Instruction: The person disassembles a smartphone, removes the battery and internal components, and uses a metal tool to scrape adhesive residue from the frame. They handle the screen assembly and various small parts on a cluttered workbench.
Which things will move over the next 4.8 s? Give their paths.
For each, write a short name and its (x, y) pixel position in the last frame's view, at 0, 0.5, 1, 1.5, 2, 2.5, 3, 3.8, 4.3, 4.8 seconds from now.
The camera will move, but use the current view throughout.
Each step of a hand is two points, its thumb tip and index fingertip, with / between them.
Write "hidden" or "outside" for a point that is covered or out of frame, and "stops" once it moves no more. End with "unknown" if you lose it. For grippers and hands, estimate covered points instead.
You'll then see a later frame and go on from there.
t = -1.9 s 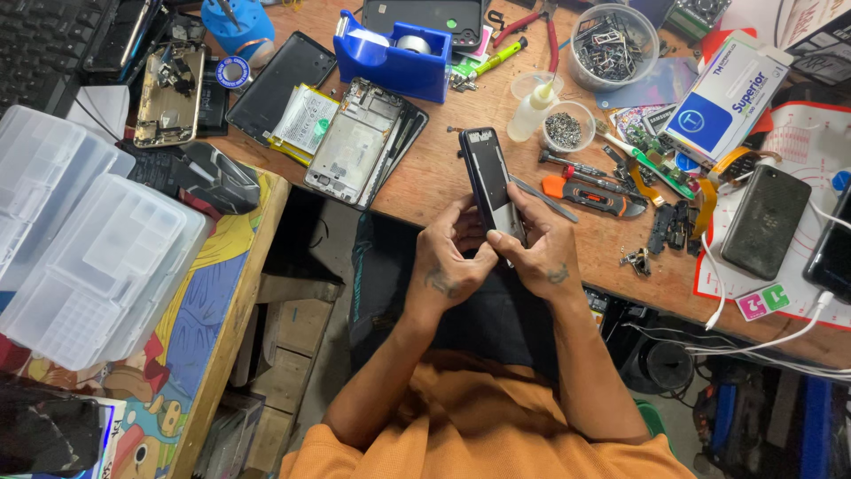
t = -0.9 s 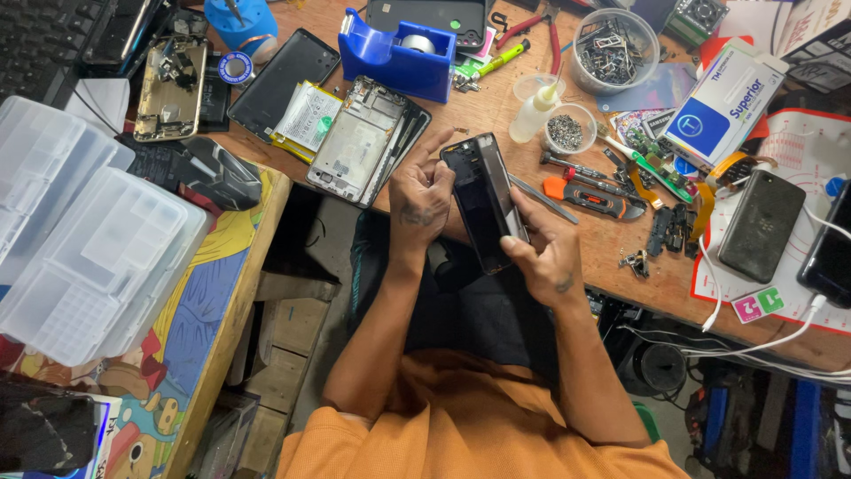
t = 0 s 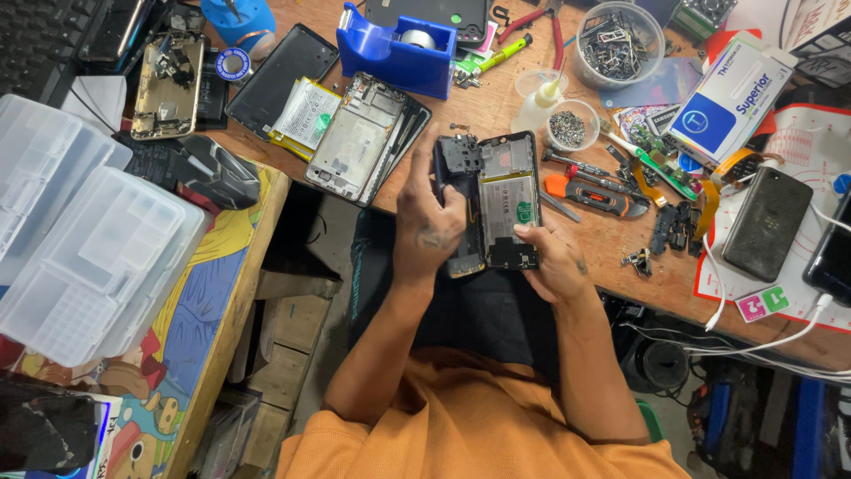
smartphone frame with screen: (509, 201) (530, 206) (529, 206) (531, 208) (533, 209) (536, 209) (535, 208) (535, 211) (517, 220) (513, 214)
silver battery with green tab: (509, 208) (530, 211) (529, 211) (530, 214) (533, 214) (535, 214) (535, 212) (535, 216) (519, 226) (514, 222)
black motherboard cover plate: (457, 156) (454, 157) (460, 154) (461, 152) (458, 148) (416, 170) (446, 161) stops
small black speaker module: (509, 253) (534, 257) (533, 257) (536, 260) (536, 260) (538, 259) (537, 258) (535, 262) (529, 274) (524, 270)
left hand: (445, 186)/(431, 119) (433, 183)/(410, 133) (482, 211)/(456, 155) (477, 199)/(443, 147) (471, 160)/(435, 112) (394, 151)/(422, 130) (468, 176)/(428, 128) (516, 227)/(505, 192) (509, 226)/(518, 213) (505, 223)/(516, 216)
right hand: (520, 225)/(497, 205) (539, 232)/(527, 209) (540, 226)/(542, 196) (545, 228)/(543, 196) (546, 228)/(544, 197) (547, 228)/(547, 197) (546, 228)/(546, 195) (558, 225)/(549, 188) (548, 242)/(542, 212) (545, 241)/(552, 211)

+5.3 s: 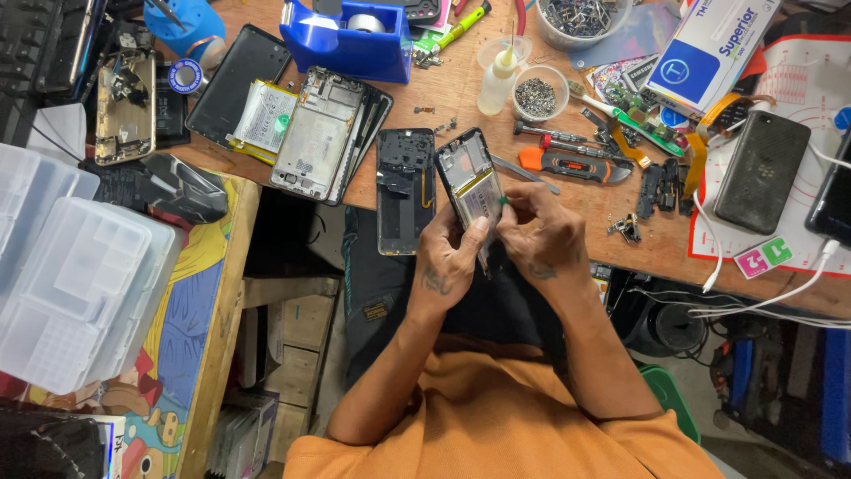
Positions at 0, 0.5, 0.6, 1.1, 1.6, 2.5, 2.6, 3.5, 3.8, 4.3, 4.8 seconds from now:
smartphone frame with screen: (476, 197) (467, 193) (468, 192) (462, 199) (451, 192) (308, 238) (288, 238) (321, 224) (375, 210) (467, 193) (454, 201)
silver battery with green tab: (480, 202) (473, 199) (473, 199) (474, 215) (473, 230) (370, 137) (339, 108) (263, 125) stops
small black speaker module: hidden hidden hidden hidden hidden (363, 269) (348, 269) (363, 270) (407, 265) (449, 252) (489, 241)
left hand: (483, 217)/(489, 205) (475, 214)/(489, 200) (473, 215)/(488, 196) (437, 202)/(484, 180) (409, 193)/(477, 181) (237, 252)/(307, 187) (218, 256)/(286, 189) (256, 219)/(326, 184) (312, 197)/(375, 165) (467, 192)/(475, 173) (467, 224)/(459, 202)
right hand: (504, 204)/(510, 192) (493, 214)/(500, 196) (491, 212)/(506, 190) (494, 216)/(500, 218) (513, 222)/(513, 222) (385, 162)/(386, 132) (352, 142)/(353, 107) (334, 142)/(331, 129) (406, 258)/(388, 227) (498, 247)/(496, 236) (555, 175)/(554, 166)

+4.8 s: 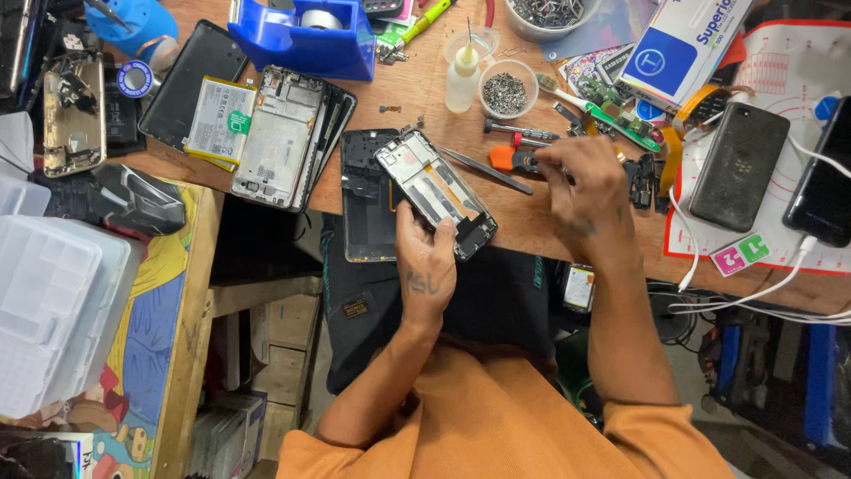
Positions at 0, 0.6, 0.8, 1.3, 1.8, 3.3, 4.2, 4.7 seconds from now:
smartphone frame with screen: (436, 194) (453, 176) (459, 175) (458, 176) (461, 179) (460, 180) (466, 173) (470, 175)
red-capped precision screwdriver: (543, 142) (558, 134) (591, 162) (532, 202) (578, 179) (565, 155) stops
small black speaker module: (473, 237) (478, 219) (479, 219) (482, 221) (485, 225) (487, 226) (489, 224) (486, 217)
left hand: (449, 219)/(441, 196) (469, 237)/(428, 181) (482, 243)/(446, 185) (486, 235)/(468, 205) (471, 220)/(472, 216) (474, 217)/(472, 216) (474, 215)/(473, 215) (478, 235)/(480, 202)
right hand: (543, 167)/(542, 156) (561, 144)/(571, 136) (568, 161)/(597, 153) (522, 207)/(544, 179) (563, 177)/(614, 132) (489, 246)/(515, 220) (500, 240)/(526, 226) (519, 225)/(528, 217)

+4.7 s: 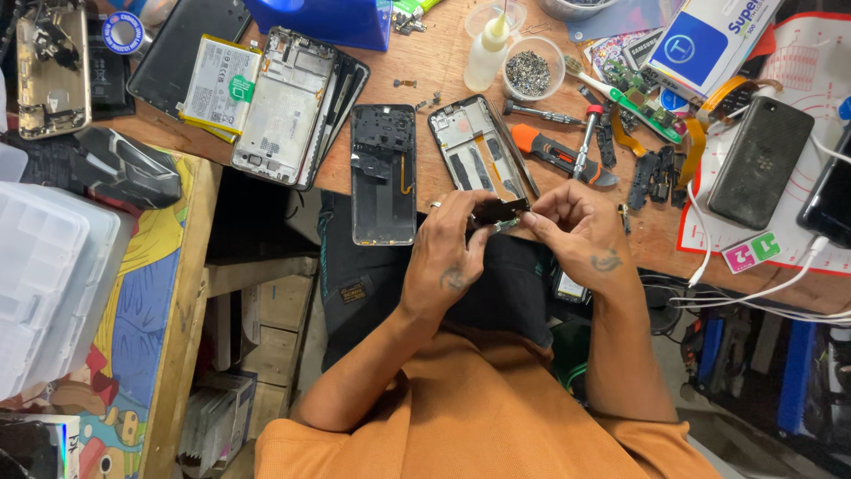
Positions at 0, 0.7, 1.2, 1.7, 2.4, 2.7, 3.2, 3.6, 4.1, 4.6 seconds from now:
small black speaker module: (500, 210) (626, 210) (651, 194) (640, 189) stops
left hand: (488, 228)/(492, 194) (477, 232)/(472, 222) (479, 227)/(467, 223) (489, 227)/(480, 217) (479, 223)/(478, 209) (476, 218)/(474, 204) (466, 220)/(465, 207) (463, 215)/(461, 204) stops
right hand: (528, 216)/(538, 208) (624, 206)/(631, 202) (644, 213)/(662, 200) (533, 224)/(537, 212) (515, 224)/(516, 213) (512, 230)/(511, 216) (515, 225)/(517, 208) (516, 226)/(516, 210) (505, 232)/(508, 217) (510, 220)/(514, 205)

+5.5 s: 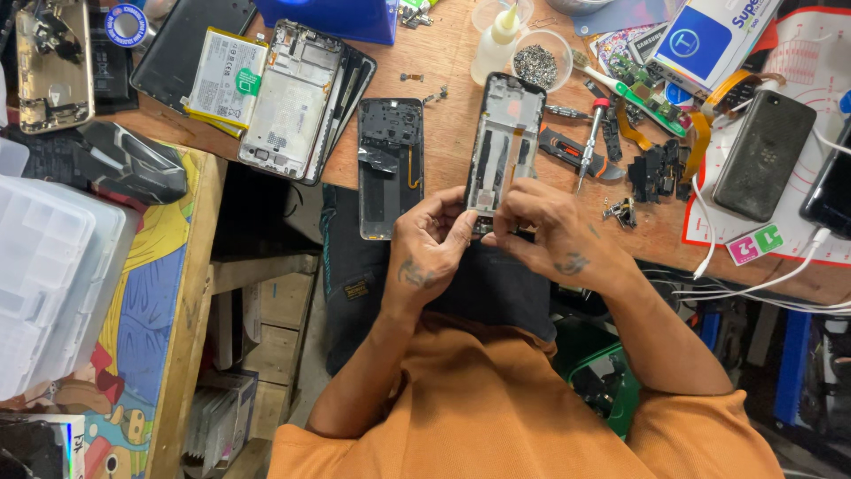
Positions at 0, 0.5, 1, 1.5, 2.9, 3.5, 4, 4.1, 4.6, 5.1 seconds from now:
smartphone frame with screen: (504, 156) (481, 154) (468, 156) (464, 160) (491, 156) (494, 154) (502, 158) (502, 155) (509, 167) (512, 169)
left hand: (474, 214)/(477, 191) (467, 211)/(463, 193) (474, 213)/(464, 197) (474, 211)/(462, 197) (471, 212)/(468, 193) (477, 213)/(473, 191) (480, 218)/(481, 194) (481, 215)/(481, 190) (487, 226)/(488, 204) (493, 226)/(492, 202)
right hand: (491, 247)/(506, 231) (496, 238)/(496, 222) (498, 238)/(488, 219) (497, 242)/(487, 216) (518, 211)/(521, 192) (489, 250)/(502, 223) (492, 247)/(501, 230) (489, 246)/(497, 229) (503, 263)/(500, 237) (507, 262)/(504, 235)

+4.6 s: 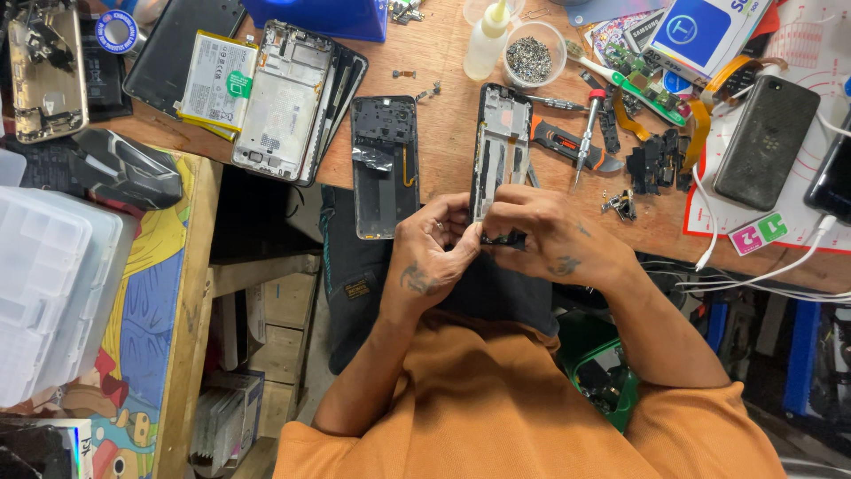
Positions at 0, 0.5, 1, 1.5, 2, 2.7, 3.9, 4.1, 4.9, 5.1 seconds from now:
smartphone frame with screen: (501, 164) (505, 166) (506, 166) (505, 166) (506, 165) (499, 160) (482, 156) (481, 154) stops
left hand: (482, 225)/(483, 202) (487, 224)/(486, 200) (487, 220)/(490, 197) (487, 218)/(487, 194) (484, 220)/(486, 196) (478, 213)/(477, 186) (466, 212)/(462, 186) stops
right hand: (498, 261)/(494, 235) (502, 260)/(498, 233) (500, 257)/(501, 231) (501, 252)/(504, 229) (494, 253)/(501, 234) (506, 246)/(505, 214) (517, 229)/(529, 216) (501, 243)/(514, 216) (498, 234)/(504, 209) (499, 235)/(504, 210)

